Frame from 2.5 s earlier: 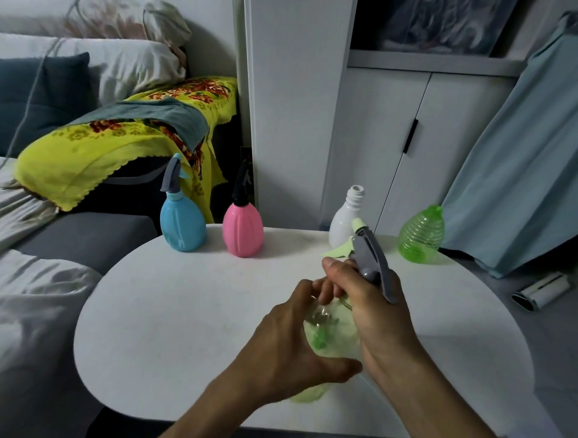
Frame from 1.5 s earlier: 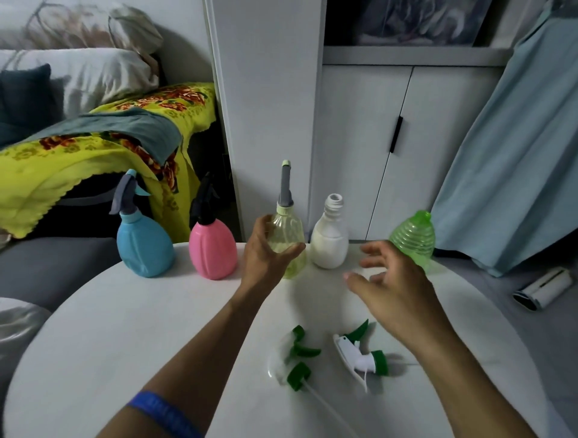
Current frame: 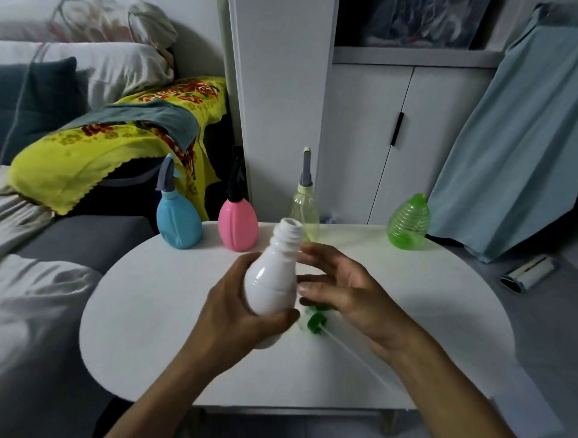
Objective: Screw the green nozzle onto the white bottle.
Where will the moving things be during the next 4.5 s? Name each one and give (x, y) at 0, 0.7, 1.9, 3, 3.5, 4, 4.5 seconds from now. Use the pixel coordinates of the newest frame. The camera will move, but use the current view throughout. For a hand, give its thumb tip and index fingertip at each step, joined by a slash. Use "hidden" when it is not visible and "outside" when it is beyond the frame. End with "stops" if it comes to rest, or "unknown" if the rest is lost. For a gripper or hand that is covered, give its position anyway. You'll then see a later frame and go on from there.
white bottle: (272, 282) (243, 277) (269, 293) (254, 294) (250, 300) stops
green and translucent spray nozzle: (313, 318) (320, 273) (335, 246) (328, 283) (326, 289) (328, 296) (331, 297)
left hand: (298, 318)/(272, 255) (261, 314)/(240, 264) (276, 335)/(264, 280) (244, 330)/(246, 273) (236, 330)/(246, 274) (237, 329)/(248, 274) (238, 325)/(250, 273)
right hand: (299, 292)/(297, 259) (314, 288)/(323, 280) (321, 265)/(324, 254) (305, 299)/(305, 275) (299, 302)/(308, 279) (302, 308)/(309, 281) (306, 313)/(310, 272)

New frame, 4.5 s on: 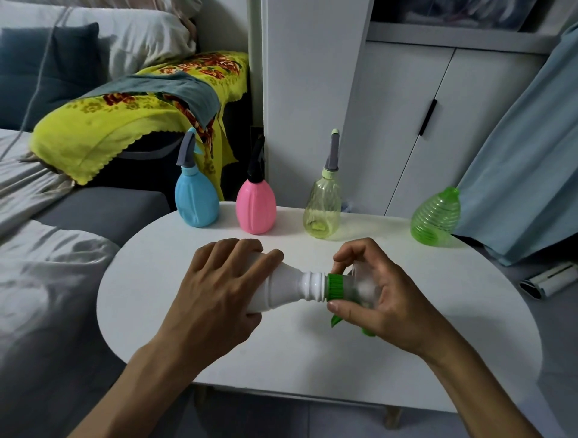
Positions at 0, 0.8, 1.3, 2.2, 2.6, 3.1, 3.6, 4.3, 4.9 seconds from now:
white bottle: (275, 287) (279, 290) (277, 288) (329, 318) (325, 358) (340, 317) (340, 318) (369, 308) (399, 204)
green and translucent spray nozzle: (356, 289) (361, 297) (355, 294) (373, 214) (418, 246) (400, 241) (407, 228) (451, 228) (447, 129)
left hand: (254, 309)/(270, 257) (257, 313)/(276, 261) (256, 315)/(274, 261) (342, 349)/(334, 287) (329, 373)/(347, 335) (359, 365)/(339, 296) (364, 365)/(345, 292) (386, 366)/(351, 287) (336, 266)/(313, 233)
right hand: (329, 304)/(335, 261) (336, 295)/(337, 265) (331, 301)/(332, 268) (362, 247)/(340, 238) (345, 272)/(357, 285) (345, 255)/(348, 257) (355, 249)/(371, 261) (377, 240)/(384, 225) (382, 190)/(407, 175)

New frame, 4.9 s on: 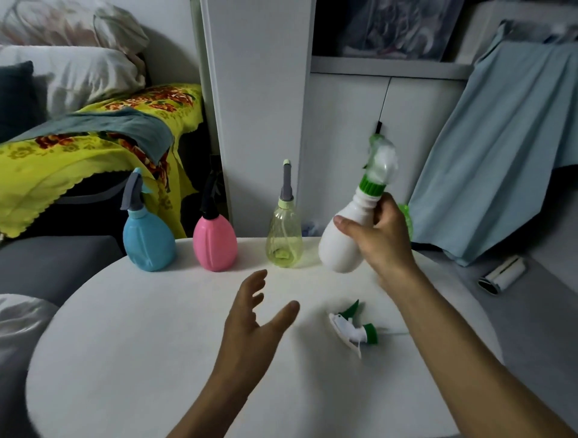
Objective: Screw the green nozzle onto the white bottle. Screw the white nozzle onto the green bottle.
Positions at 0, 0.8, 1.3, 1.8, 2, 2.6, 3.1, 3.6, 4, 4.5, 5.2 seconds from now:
green and translucent spray nozzle: (378, 165) (359, 186) stops
green ribbed bottle: (406, 221) (406, 221) (390, 232) (409, 257) (304, 365) (227, 343) (245, 336) (256, 346) (251, 355) (247, 361) (241, 370)
white spray nozzle with green trigger: (350, 330) (350, 330) (350, 330) (350, 330) (350, 330) (353, 301) (422, 228) (327, 281) (327, 288) (318, 325) (322, 330)
left hand: (297, 303)/(270, 270) (288, 314)/(278, 285) (291, 316)/(275, 278) (317, 325)/(283, 266) (333, 358)/(286, 270) (267, 354)/(237, 284) (262, 351)/(240, 283) (270, 359)/(259, 290) (269, 367)/(261, 294) (258, 377)/(264, 299) (258, 380)/(262, 302)
right hand: (334, 218)/(356, 201) (343, 252)/(363, 232) (380, 232)/(419, 220) (388, 246)/(411, 233) (302, 326)/(304, 288) (356, 304)/(354, 291) (415, 243)/(408, 221) (316, 300)/(318, 274) (305, 320)/(325, 273) (299, 348)/(297, 316) (295, 343)/(297, 306)

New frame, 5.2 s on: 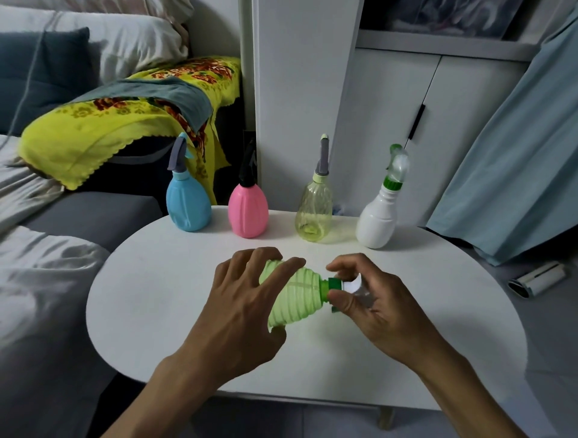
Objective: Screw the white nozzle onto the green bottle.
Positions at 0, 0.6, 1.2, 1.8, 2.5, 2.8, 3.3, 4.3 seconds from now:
green ribbed bottle: (292, 293) (296, 291) (310, 294) (335, 308) (357, 326) (356, 324) (349, 275) (429, 225)
white spray nozzle with green trigger: (352, 290) (352, 294) (383, 259) (384, 221) (421, 239) (418, 238) (386, 209) (450, 184)
left hand: (285, 331)/(295, 261) (287, 325)/(299, 259) (326, 319)/(319, 271) (342, 313)/(334, 276) (365, 347)/(360, 299) (369, 351)/(356, 289) (361, 316)/(331, 257) (303, 262)/(293, 239)
right hand: (325, 298)/(330, 267) (330, 286)/(335, 265) (400, 240)/(357, 243) (372, 243)/(356, 244) (374, 245)/(398, 274) (371, 245)/(391, 271) (332, 287)/(354, 243) (409, 232)/(448, 218)

